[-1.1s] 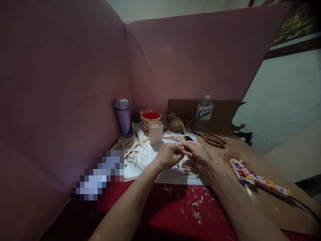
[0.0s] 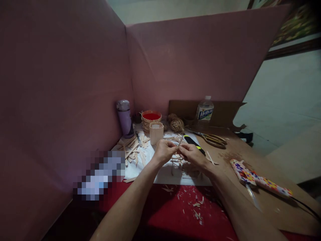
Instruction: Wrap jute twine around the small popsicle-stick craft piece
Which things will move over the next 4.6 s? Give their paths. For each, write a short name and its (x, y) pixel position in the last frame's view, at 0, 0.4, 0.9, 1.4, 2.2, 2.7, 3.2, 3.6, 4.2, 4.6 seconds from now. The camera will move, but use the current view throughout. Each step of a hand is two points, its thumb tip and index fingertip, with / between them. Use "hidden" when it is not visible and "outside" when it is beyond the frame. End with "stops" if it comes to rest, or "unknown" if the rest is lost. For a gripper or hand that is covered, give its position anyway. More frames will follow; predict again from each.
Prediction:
short length of jute twine: (178, 147) (178, 146) (176, 145) (172, 141) (180, 147) (179, 150) (181, 147) (181, 147) (179, 146) (180, 144)
left hand: (179, 147)/(178, 151) (179, 145)/(176, 149) (178, 144)/(174, 148) (175, 141)/(171, 145) (184, 146)/(180, 151) (180, 148)/(179, 151) (183, 147)/(181, 151) (183, 145)/(180, 149) stops
right hand: (178, 147)/(180, 153) (179, 145)/(181, 150) (178, 146)/(179, 152) (189, 139)/(190, 147) (180, 143)/(183, 153) (180, 149)/(184, 155) (181, 148)/(185, 153) (183, 145)/(181, 151) (182, 148)/(183, 152) (180, 142)/(182, 146)

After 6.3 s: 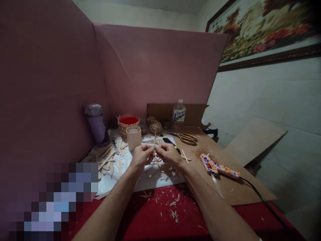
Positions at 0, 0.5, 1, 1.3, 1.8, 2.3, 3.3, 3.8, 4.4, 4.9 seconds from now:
left hand: (158, 147)/(156, 150) (158, 147)/(155, 152) (158, 149)/(158, 152) (160, 152)/(159, 157) (158, 148)/(159, 149) (159, 152)/(158, 156) (154, 149)/(153, 152) (151, 146)/(149, 147) (157, 148)/(155, 151) (159, 150)/(156, 154)
right hand: (155, 146)/(159, 152) (157, 147)/(161, 152) (157, 150)/(161, 155) (159, 145)/(162, 150) (155, 149)/(160, 154) (157, 152)/(163, 157) (155, 151)/(158, 156) (154, 154)/(159, 163) (155, 148)/(157, 154) (159, 153)/(160, 157)

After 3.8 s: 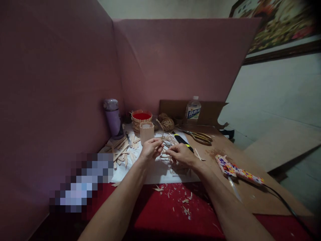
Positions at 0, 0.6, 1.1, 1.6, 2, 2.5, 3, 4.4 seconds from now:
short length of jute twine: (164, 143) (168, 144) (171, 146) (170, 148) (176, 150) (170, 146) (169, 146) (168, 142)
left hand: (164, 141)/(163, 142) (170, 144)/(168, 147) (173, 146)/(169, 150) (172, 147)/(169, 150) (176, 158)/(173, 163) (174, 149)/(173, 153) (172, 148)/(170, 151) (165, 143)/(162, 146)
right hand: (167, 150)/(171, 159) (168, 144)/(169, 150) (172, 149)/(174, 153) (172, 148)/(174, 153) (175, 141)/(176, 144) (171, 148)/(175, 152) (170, 149)/(172, 153) (172, 141)/(175, 145)

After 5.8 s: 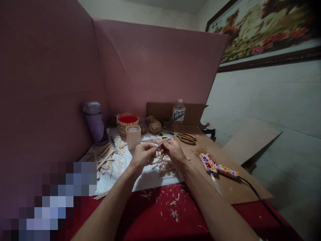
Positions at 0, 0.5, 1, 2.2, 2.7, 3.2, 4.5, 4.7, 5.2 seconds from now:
short length of jute twine: (159, 147) (163, 152) (162, 151) (166, 153) (170, 154) (157, 148) stops
left hand: (160, 146)/(158, 150) (164, 154)/(161, 158) (164, 152)/(160, 158) (170, 159)/(165, 164) (175, 163)/(170, 167) (159, 147)/(157, 152) (160, 149)/(157, 155) stops
right hand: (162, 139)/(160, 144) (160, 141)/(159, 147) (163, 140)/(160, 143) (166, 138)/(165, 142) (166, 139)/(167, 145) (158, 145)/(157, 150) (155, 148)/(155, 153) (156, 148)/(159, 155) (157, 148)/(160, 156)

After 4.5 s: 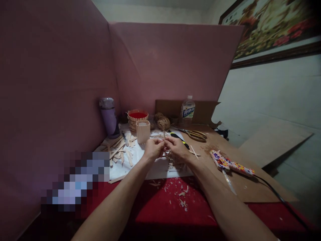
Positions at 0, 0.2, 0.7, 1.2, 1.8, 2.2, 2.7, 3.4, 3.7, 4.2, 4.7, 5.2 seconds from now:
short length of jute twine: (165, 140) (166, 140) (165, 142) (164, 142) (173, 139) (166, 138) (166, 141) (166, 141) (159, 142) (164, 137) (166, 140) (166, 141)
left hand: (169, 141)/(166, 146) (168, 142)/(167, 146) (167, 143)/(166, 147) (164, 145)/(165, 144) (175, 149)/(171, 148) (167, 139)/(166, 138) (168, 143)/(166, 149) (166, 142)/(162, 146) (161, 139)/(159, 140) (166, 141)/(164, 142) (170, 144)/(166, 148) (167, 144)/(166, 147)
right hand: (164, 141)/(163, 146) (165, 141)/(167, 147) (166, 141)/(168, 148) (166, 142)/(170, 148) (171, 136)/(173, 141) (165, 138)/(168, 143) (164, 140)/(168, 147) (167, 139)/(170, 144) (162, 151)/(164, 156) (169, 134)/(166, 136) (167, 140)/(169, 147) (167, 145)/(168, 149)

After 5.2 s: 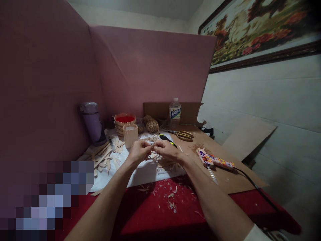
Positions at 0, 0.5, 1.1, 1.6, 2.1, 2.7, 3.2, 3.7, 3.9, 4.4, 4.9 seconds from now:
left hand: (155, 147)/(153, 150) (154, 149)/(154, 151) (156, 146)/(156, 148) (154, 147)/(153, 151) (153, 147)/(152, 147) (152, 146)/(150, 148) (149, 144)/(148, 145) (155, 148)/(152, 151) (156, 149)/(154, 151) (156, 144)/(155, 149) (156, 146)/(155, 148)
right hand: (155, 149)/(155, 152) (158, 145)/(159, 149) (153, 146)/(156, 150) (155, 146)/(154, 151) (156, 146)/(155, 148) (154, 146)/(156, 150) (154, 144)/(159, 150) (155, 147)/(151, 150) (157, 149)/(153, 148) (154, 142)/(156, 146) (153, 142)/(152, 144)

